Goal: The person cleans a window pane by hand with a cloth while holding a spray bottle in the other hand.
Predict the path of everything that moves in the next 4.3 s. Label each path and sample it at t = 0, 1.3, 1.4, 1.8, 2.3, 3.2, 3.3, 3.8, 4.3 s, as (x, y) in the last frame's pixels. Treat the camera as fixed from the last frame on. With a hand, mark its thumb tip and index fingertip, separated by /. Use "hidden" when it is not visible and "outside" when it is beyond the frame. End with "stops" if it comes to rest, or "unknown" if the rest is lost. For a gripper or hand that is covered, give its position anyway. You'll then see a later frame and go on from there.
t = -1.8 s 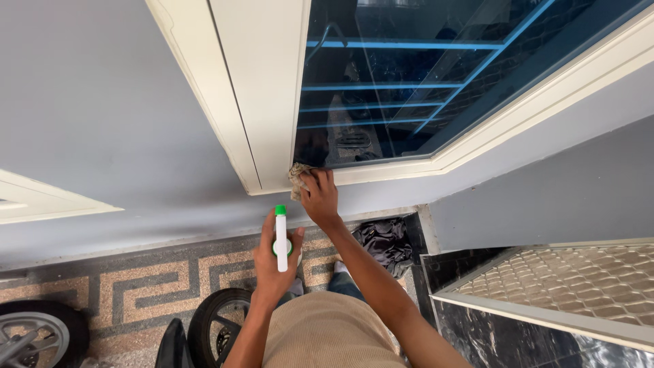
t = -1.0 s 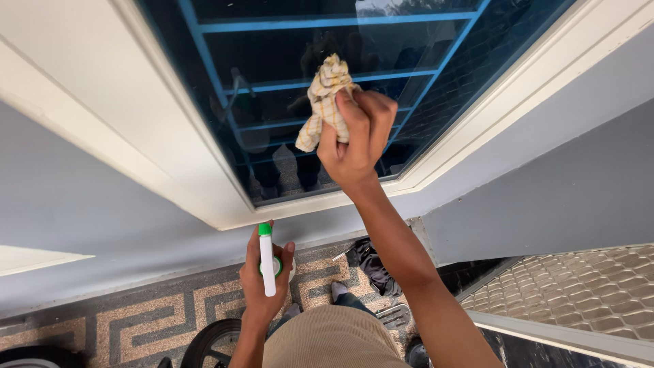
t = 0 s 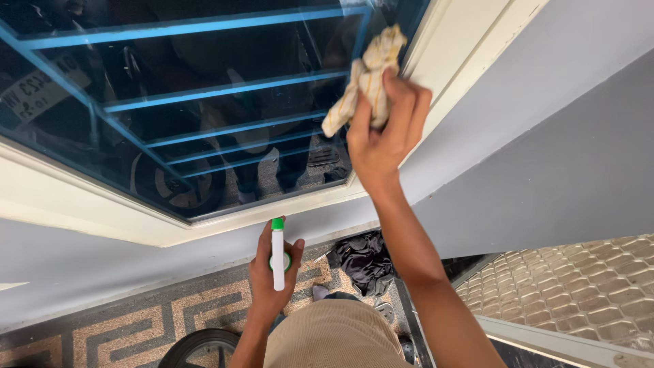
white and yellow checked cloth: (370, 80) (359, 184) (359, 184) (328, 190) (262, 215) (199, 189) (198, 181) (285, 181) (357, 129)
white spray bottle with green nozzle: (279, 261) (340, 248) (337, 249) (306, 258) (245, 282) (179, 307) (178, 307) (198, 301) (249, 285)
left hand: (300, 245)/(279, 216) (354, 236)/(332, 216) (351, 237)/(329, 217) (321, 245)/(297, 226) (258, 269)/(236, 250) (199, 289)/(173, 267) (198, 289)/(173, 266) (218, 284)/(192, 260) (270, 268)/(244, 241)
right hand: (369, 90)/(386, 72) (359, 190)/(366, 184) (358, 190)/(365, 184) (328, 193)/(336, 189) (260, 219)/(267, 215) (207, 192)/(205, 186) (206, 183)/(204, 177) (286, 179)/(290, 181) (354, 128)/(367, 128)

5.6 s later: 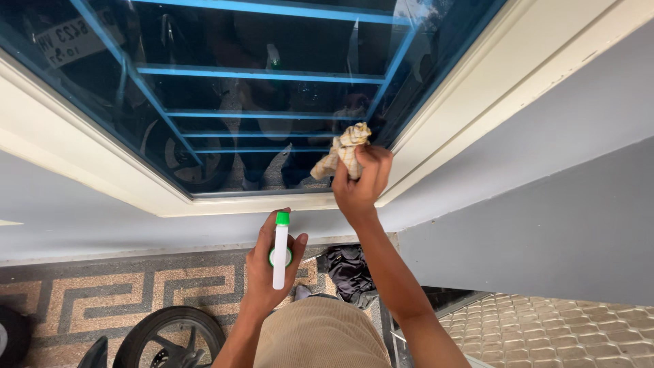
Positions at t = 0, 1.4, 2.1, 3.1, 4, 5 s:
white and yellow checked cloth: (345, 150) (63, 74) (261, 68) (361, 154) (258, 206) (185, 169)
white spray bottle with green nozzle: (280, 257) (128, 263) (173, 259) (319, 261) (268, 265) (212, 228)
left hand: (304, 239)/(284, 209) (164, 245)/(142, 214) (206, 244)/(186, 210) (337, 247)/(333, 215) (286, 255)/(268, 209) (241, 241)/(190, 172)
right hand: (343, 150)/(354, 150) (92, 87)/(50, 65) (266, 74)/(270, 66) (357, 158)/(372, 141) (289, 248)/(285, 209) (197, 262)/(234, 205)

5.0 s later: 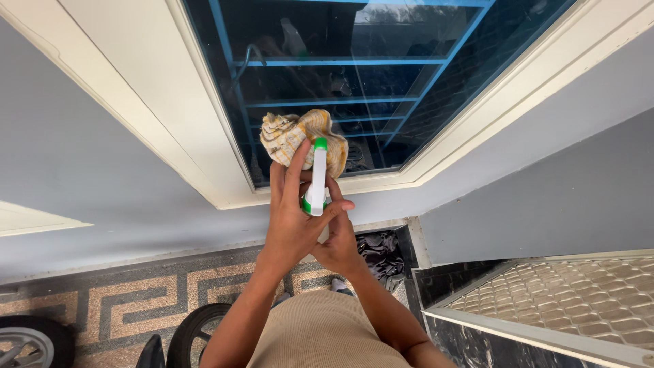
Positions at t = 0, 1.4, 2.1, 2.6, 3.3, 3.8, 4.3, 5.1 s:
white and yellow checked cloth: (301, 141) (365, 76) (499, 17) (493, 49) (497, 30) (444, 105) (395, 157) (468, 31)
white spray bottle with green nozzle: (317, 199) (441, 175) (498, 162) (521, 161) (520, 169) (534, 169) (524, 168) (500, 175)
left hand: (353, 208)/(309, 143) (367, 94)/(364, 63) (485, 46)/outside (481, 79)/(514, 42) (484, 65)/(514, 23) (441, 123)/(455, 101) (399, 168)/(402, 155) (458, 62)/(488, 16)
right hand: (295, 237)/(327, 180) (421, 176)/(427, 164) (476, 164)/(485, 153) (499, 163)/(506, 153) (499, 164)/(503, 149) (511, 161)/(517, 127) (500, 162)/(504, 127) (475, 168)/(479, 135)

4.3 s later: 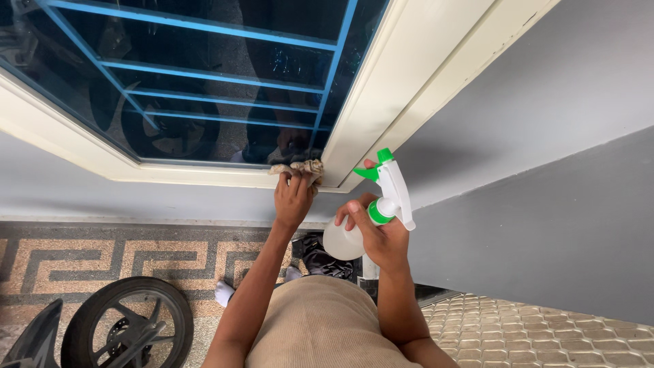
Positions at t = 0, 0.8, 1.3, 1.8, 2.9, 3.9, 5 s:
white and yellow checked cloth: (301, 170) (293, 48) (144, 11) outside outside (93, 103) (59, 58)
white spray bottle with green nozzle: (375, 214) (348, 216) (318, 209) (274, 197) (192, 217) (182, 225) (187, 224)
left hand: (305, 182)/(308, 169) (296, 83)/(303, 35) (169, 52)/outside outside (18, 35)/outside (101, 121)/(74, 95) (72, 79)/(40, 43)
right hand: (352, 202)/(366, 164) (324, 204)/(337, 167) (293, 195)/(308, 156) (248, 184)/(261, 142) (168, 203)/(187, 164) (160, 209)/(181, 172) (163, 210)/(183, 176)

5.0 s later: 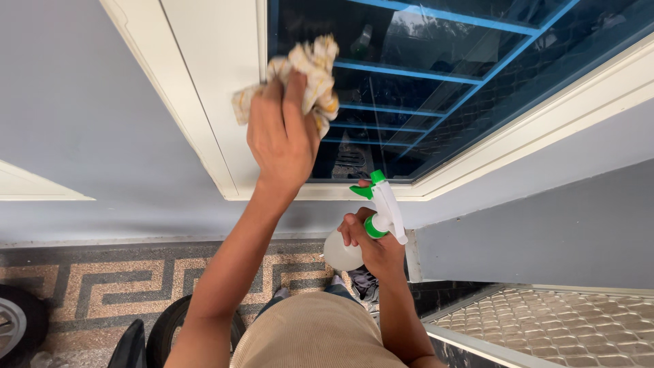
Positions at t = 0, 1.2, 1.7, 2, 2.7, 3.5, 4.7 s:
white and yellow checked cloth: (299, 86) (378, 67) (370, 149) (339, 179) (420, 113) (433, 155) (431, 155)
white spray bottle with green nozzle: (372, 228) (414, 233) (438, 230) (449, 228) (470, 233) (517, 234) (539, 236)
left hand: (296, 103)/(298, 74) (366, 94)/(377, 55) (370, 160)/(373, 145) (342, 188)/(343, 177) (413, 127)/(423, 105) (426, 170)/(440, 152) (426, 169)/(434, 152)
right hand: (349, 217)/(360, 185) (389, 217)/(400, 190) (412, 218)/(419, 189) (424, 217)/(430, 187) (445, 218)/(451, 192) (492, 221)/(496, 195) (515, 225)/(514, 198)

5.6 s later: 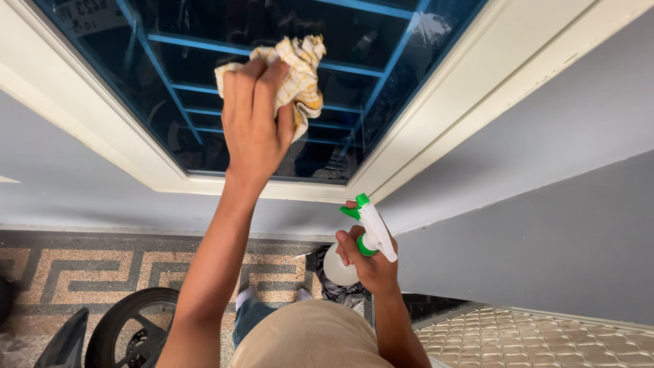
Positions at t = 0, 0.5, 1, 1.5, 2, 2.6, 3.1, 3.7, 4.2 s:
white and yellow checked cloth: (286, 82) (258, 153) (257, 181) (229, 153) (153, 24) (221, 156) (189, 201) (173, 203) (188, 165)
white spray bottle with green nozzle: (364, 245) (331, 242) (319, 244) (290, 244) (261, 241) (259, 245) (255, 248) (253, 251) (276, 248)
left hand: (281, 96)/(279, 63) (260, 162)/(253, 148) (258, 191)/(256, 182) (230, 162)/(224, 145) (154, 51)/(119, 2) (221, 164)/(216, 150) (186, 206)/(171, 191) (176, 206)/(154, 193) (185, 175)/(168, 160)
right hand: (339, 234)/(346, 204) (305, 231)/(314, 199) (294, 231)/(304, 201) (264, 231)/(275, 201) (238, 227)/(250, 197) (233, 230)/(247, 202) (237, 226)/(248, 203) (243, 224)/(252, 205) (264, 222)/(273, 204)

